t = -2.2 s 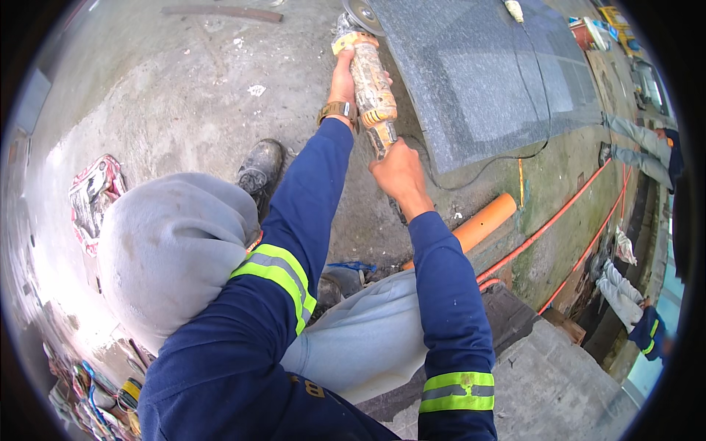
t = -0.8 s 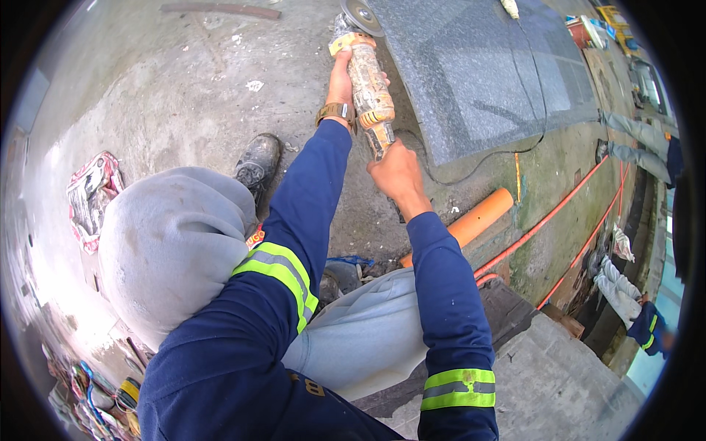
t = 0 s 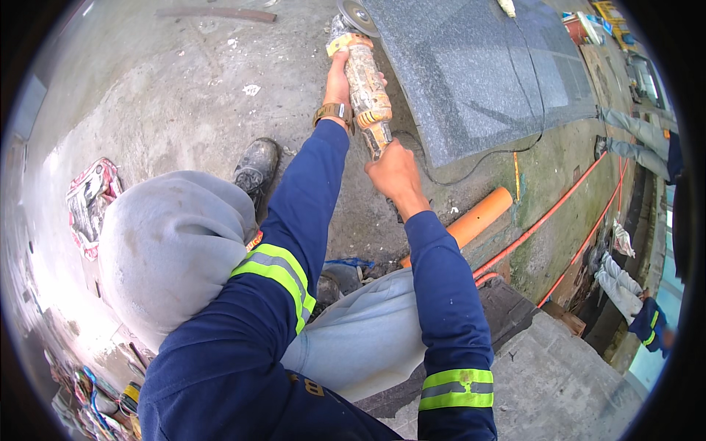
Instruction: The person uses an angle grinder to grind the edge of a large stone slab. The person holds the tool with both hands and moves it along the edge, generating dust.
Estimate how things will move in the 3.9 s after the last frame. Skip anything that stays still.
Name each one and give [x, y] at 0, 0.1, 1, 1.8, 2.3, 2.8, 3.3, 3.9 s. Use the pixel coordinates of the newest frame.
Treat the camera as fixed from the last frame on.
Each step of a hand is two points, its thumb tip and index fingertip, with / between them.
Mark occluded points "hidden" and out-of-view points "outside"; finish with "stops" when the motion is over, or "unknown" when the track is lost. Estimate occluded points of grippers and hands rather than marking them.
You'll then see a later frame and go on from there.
dusty yellow angle grinder: [366, 85] [367, 85] [367, 89] [366, 98] [367, 90] [368, 86] [368, 94] [368, 99]
left hand: [341, 48]/[370, 56] [341, 48]/[370, 56] [342, 53]/[370, 62] [344, 61]/[372, 69] [344, 54]/[372, 62] [345, 51]/[372, 59] [344, 58]/[372, 66] [342, 64]/[372, 71]

